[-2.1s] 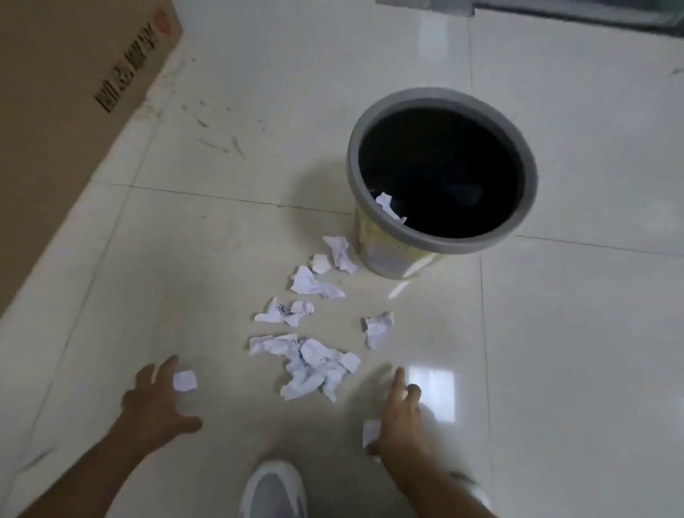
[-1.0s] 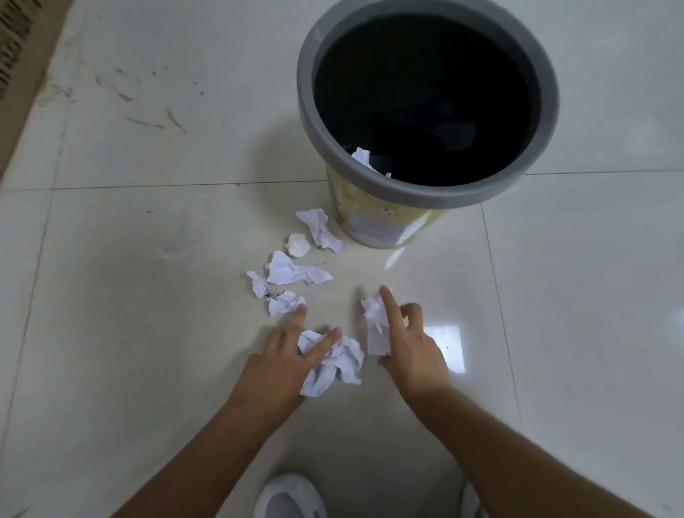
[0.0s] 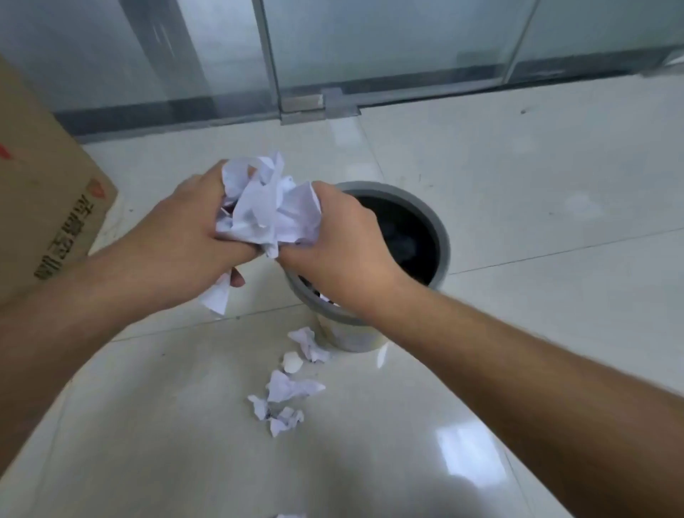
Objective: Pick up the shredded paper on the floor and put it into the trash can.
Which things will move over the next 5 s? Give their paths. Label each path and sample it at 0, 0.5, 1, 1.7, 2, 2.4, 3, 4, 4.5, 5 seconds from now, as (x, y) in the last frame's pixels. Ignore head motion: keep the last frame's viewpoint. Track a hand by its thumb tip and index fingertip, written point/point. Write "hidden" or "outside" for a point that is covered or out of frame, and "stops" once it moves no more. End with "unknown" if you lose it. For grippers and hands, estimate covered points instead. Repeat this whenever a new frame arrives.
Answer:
large bunch of crumpled white paper: (265, 207) (381, 188) (351, 276) (351, 276) (351, 276) (351, 276) (351, 276) hidden hidden hidden
small bunch of crumpled white paper: (289, 386) (289, 386) (289, 386) (286, 384) (281, 389) (284, 397) (280, 212) (341, 281) stops
clear plastic scrap: (174, 382) (174, 382) (174, 382) (174, 382) (174, 382) (174, 382) (174, 382) (174, 382) (210, 375) (328, 193)
left hand: (271, 237)/(274, 198) (375, 214)/(382, 175) (313, 240)/(293, 183) outside/(297, 507) (286, 469)/(272, 382) (279, 409)/(273, 395) (285, 241)/(271, 202) (163, 349)/(141, 322) (201, 394)/(208, 393) (326, 213)/(330, 216)
right hand: (276, 243)/(289, 223) (390, 216)/(406, 193) (349, 239)/(359, 182) (294, 409)/(289, 335) (289, 405)/(277, 342) (282, 406)/(278, 378) (285, 225)/(283, 185) (411, 265)/(411, 187) (436, 257)/(447, 198) (441, 225)/(467, 187)

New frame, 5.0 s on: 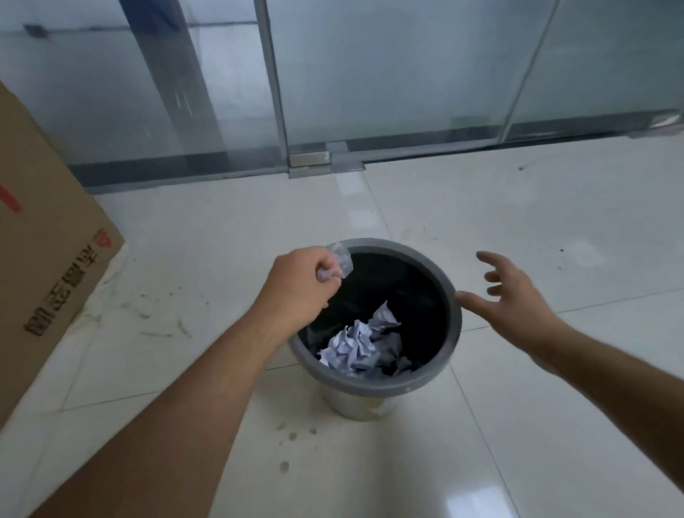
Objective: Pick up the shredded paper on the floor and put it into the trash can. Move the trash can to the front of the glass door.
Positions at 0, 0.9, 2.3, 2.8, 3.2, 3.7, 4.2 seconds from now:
left hand: (334, 278)/(338, 281) (300, 308)/(286, 285) unknown
right hand: (454, 291)/(478, 252) (440, 296)/(461, 269) unknown

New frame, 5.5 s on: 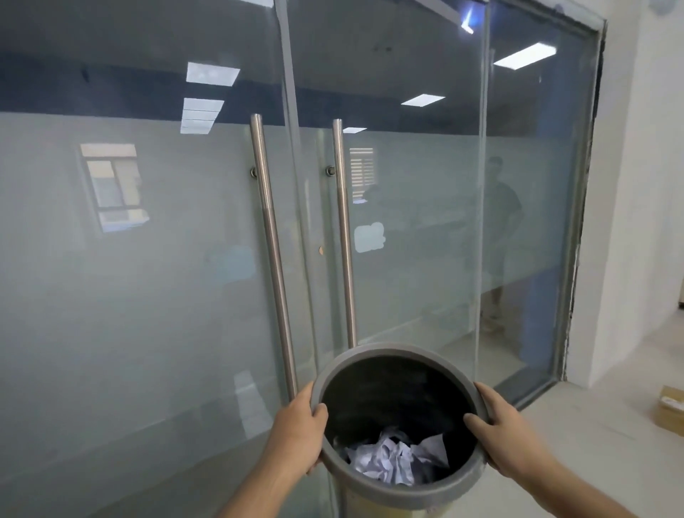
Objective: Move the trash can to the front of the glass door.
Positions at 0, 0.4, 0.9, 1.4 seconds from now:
yellow trash can with gray rim: (400, 438) outside outside outside
left hand: (325, 399)/(327, 381) (331, 506)/(319, 477) outside outside
right hand: (466, 422)/(458, 388) outside/(444, 488) outside outside

